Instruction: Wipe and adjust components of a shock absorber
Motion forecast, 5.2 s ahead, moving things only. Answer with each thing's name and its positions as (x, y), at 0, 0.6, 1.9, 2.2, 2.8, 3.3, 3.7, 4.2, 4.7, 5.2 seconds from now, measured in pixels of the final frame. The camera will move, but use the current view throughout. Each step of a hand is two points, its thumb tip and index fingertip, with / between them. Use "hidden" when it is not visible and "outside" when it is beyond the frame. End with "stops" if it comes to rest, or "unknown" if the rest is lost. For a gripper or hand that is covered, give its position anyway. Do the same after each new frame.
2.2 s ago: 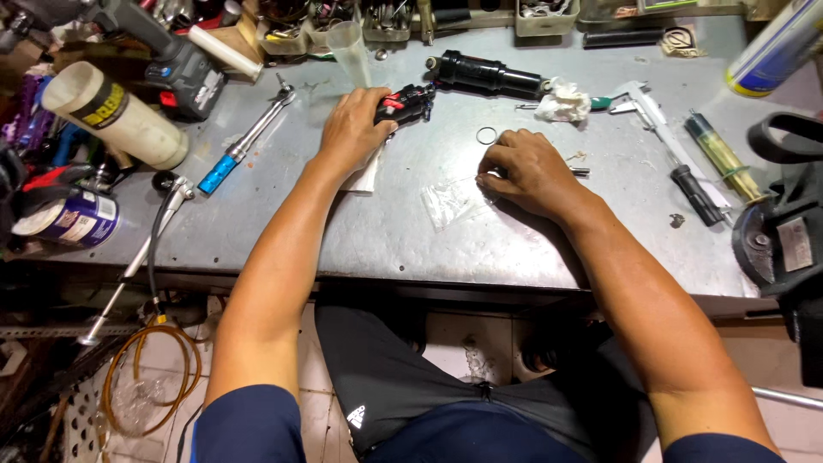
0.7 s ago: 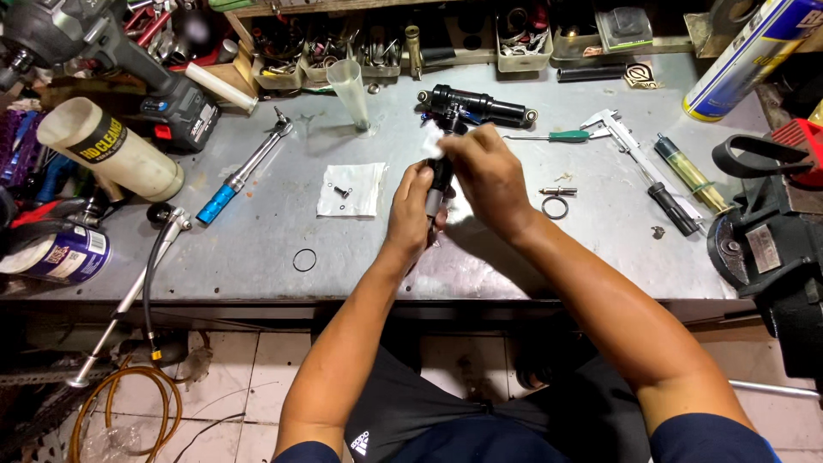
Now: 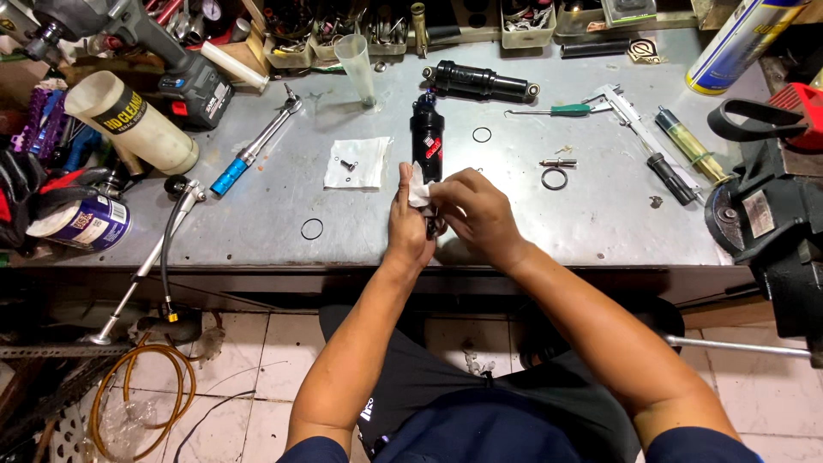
black shock absorber with red label: (428, 152) (445, 158) (421, 160) (444, 172) (443, 179) (444, 186) (446, 193) (431, 170) (431, 171) (432, 159)
crumpled white wiping tissue: (419, 189) (456, 123) (477, 115) (470, 133) (512, 138) (470, 158) (451, 169) (492, 142) (461, 144) (416, 161)
left hand: (405, 169)/(437, 178) (436, 167)/(453, 179) (418, 169)/(437, 177) (431, 176)/(446, 187) (451, 200)/(431, 169) (447, 205)/(439, 168) (452, 201)/(441, 173) (432, 192)/(413, 167) (439, 187)/(420, 159) (424, 189)/(409, 165)
right hand: (435, 201)/(426, 192) (461, 142)/(459, 131) (487, 126)/(480, 119) (481, 140)/(473, 135) (517, 150)/(524, 134) (481, 171)/(478, 172) (465, 168)/(465, 162) (504, 146)/(502, 139) (475, 152)/(471, 138) (436, 169)/(427, 169)

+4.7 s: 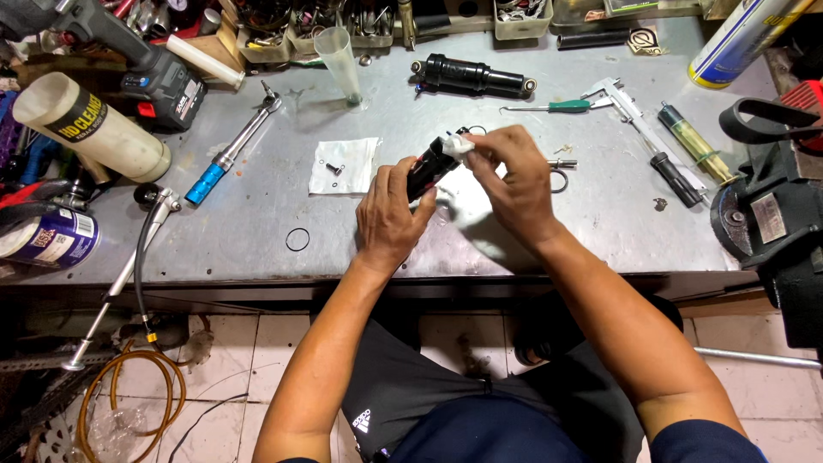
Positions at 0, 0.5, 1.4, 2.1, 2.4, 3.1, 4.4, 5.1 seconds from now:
black shock absorber with red label: (424, 172) (425, 158) (418, 171) (402, 161) (395, 160) (404, 159) stops
crumpled white wiping tissue: (457, 145) (408, 164) (415, 154) (537, 103) (594, 92) (619, 76) stops
left hand: (433, 189)/(413, 159) (416, 190)/(400, 165) (416, 192)/(404, 165) (413, 181)/(389, 156) (397, 181)/(385, 157) (410, 175)/(392, 150) stops
right hand: (472, 152)/(468, 137) (430, 172)/(420, 172) (432, 166)/(417, 162) (549, 112)/(552, 106) (593, 108)/(598, 81) (426, 125)/(428, 125) stops

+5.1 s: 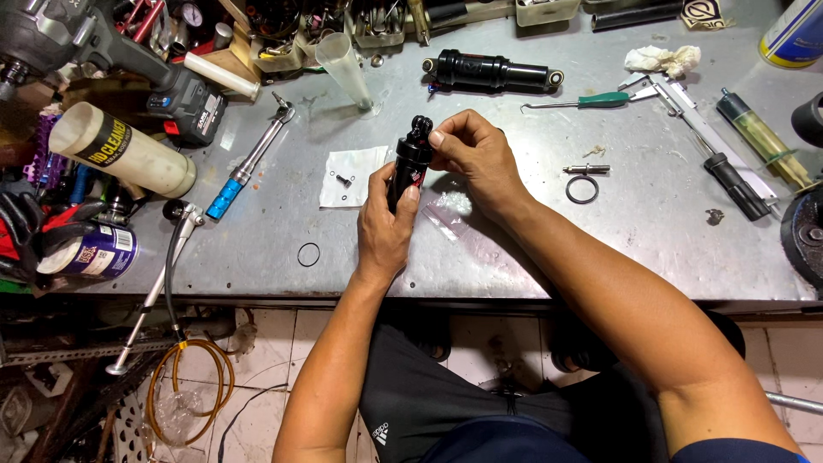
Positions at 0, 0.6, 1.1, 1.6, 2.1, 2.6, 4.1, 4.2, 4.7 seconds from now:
black shock absorber with red label: (410, 167) (408, 170) (409, 169) (407, 168) (409, 168) (410, 168) (409, 167) (410, 168) (380, 166)
left hand: (411, 185)/(398, 163) (412, 192)/(399, 167) (411, 187)/(396, 165) (409, 188)/(397, 165) (410, 189)/(396, 166) (410, 189)/(396, 165) (410, 190)/(396, 166) (411, 190)/(397, 167) (394, 182)/(382, 176)
right hand: (431, 133)/(435, 134) (430, 136)/(441, 142) (434, 134)/(436, 135) (434, 132)/(432, 131) (432, 134)/(435, 134) (437, 128)/(433, 128) (435, 132)/(434, 135) (436, 131)/(436, 137) (464, 102)/(467, 112)

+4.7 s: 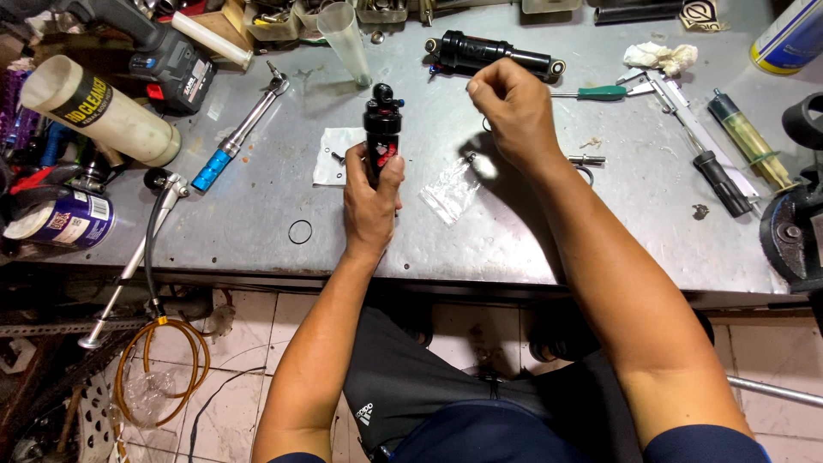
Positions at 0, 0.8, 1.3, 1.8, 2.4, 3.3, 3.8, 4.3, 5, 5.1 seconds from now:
black shock absorber with red label: (382, 141) (387, 142) (384, 142) (419, 165) (292, 143) (308, 144) (311, 140) (382, 146) (391, 147) (391, 147)
left hand: (397, 158)/(382, 152) (396, 159)/(387, 156) (391, 161)/(381, 147) (426, 187)/(411, 151) (312, 157)/(279, 137) (325, 160)/(294, 135) (328, 161)/(298, 131) (398, 163)/(372, 139) (407, 165)/(376, 141) (407, 164)/(376, 140)
right hand: (471, 81)/(473, 92) (463, 105)/(466, 106) (439, 125)/(446, 124) (457, 128)/(457, 121) (399, 153)/(400, 147) (421, 114)/(421, 113) (424, 126)/(417, 114) (430, 123)/(431, 105) (426, 126)/(425, 128) (424, 125)/(423, 140)

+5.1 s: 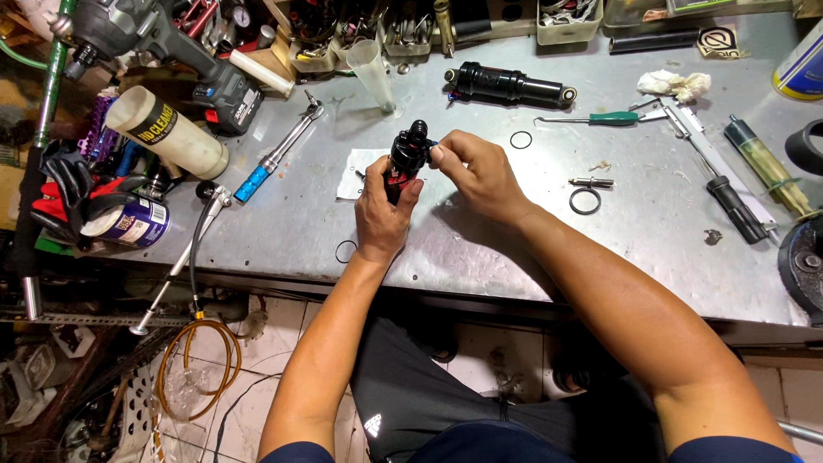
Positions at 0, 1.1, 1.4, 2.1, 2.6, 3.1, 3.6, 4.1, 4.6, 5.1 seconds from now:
black shock absorber with red label: (405, 166) (409, 163) (412, 164) (412, 164) (314, 159) (299, 170) (290, 183) stops
flat white tissue with small screw and seals: (358, 174) (358, 174) (358, 174) (358, 174) (358, 174) (358, 174) (358, 174) (354, 165) (376, 164) (349, 179)
small clear zip bag: (455, 214) (455, 214) (455, 214) (455, 214) (455, 214) (455, 214) (455, 214) (455, 214) (455, 214) (419, 162)
left hand: (419, 181)/(394, 159) (424, 180)/(399, 160) (429, 182)/(400, 156) (423, 181)/(403, 159) (331, 173)/(302, 158) (312, 181)/(284, 161) (371, 204)/(361, 181) (366, 189)/(363, 190) (375, 192)/(373, 189) (413, 213)/(397, 181)
right hand: (434, 147)/(434, 160) (437, 145)/(439, 168) (448, 144)/(445, 167) (434, 161)/(446, 157) (439, 163)/(441, 153) (401, 166)/(385, 159) (403, 161)/(399, 159) (381, 238)/(394, 236) (482, 187)/(472, 173) (450, 160)/(456, 154)

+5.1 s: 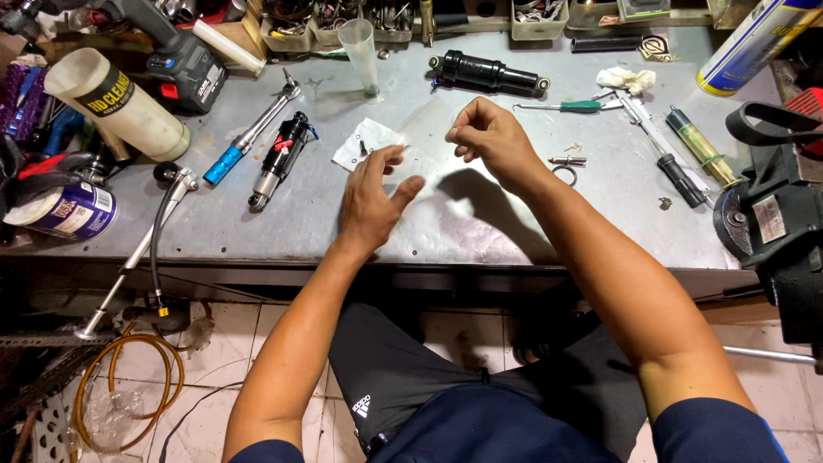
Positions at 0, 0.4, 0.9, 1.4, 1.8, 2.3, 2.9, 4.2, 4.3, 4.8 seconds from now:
flat white tissue with small screw and seals: (365, 141) (365, 141) (365, 141) (365, 141) (362, 148) (451, 146) (463, 140) (467, 131) stops
small clear zip bag: (424, 134) (407, 118) (412, 119) (327, 111) (313, 140) (347, 161) (364, 150) stops
left hand: (423, 181)/(400, 153) (411, 146)/(411, 151) (422, 142)/(422, 139) (333, 128)/(332, 128) (319, 150)/(320, 151) (344, 161)/(332, 160) (442, 148)/(438, 155) (481, 173)/(464, 164) (475, 171)/(464, 169) (459, 161)/(467, 159)
right hand: (450, 134)/(455, 129) (446, 141)/(443, 133) (445, 151)/(446, 148) (430, 152)/(433, 149) (395, 143)/(404, 139) (484, 124)/(487, 118) (490, 131)/(494, 118) (474, 149)/(471, 145) (471, 149)/(467, 148) (467, 157)/(468, 145)

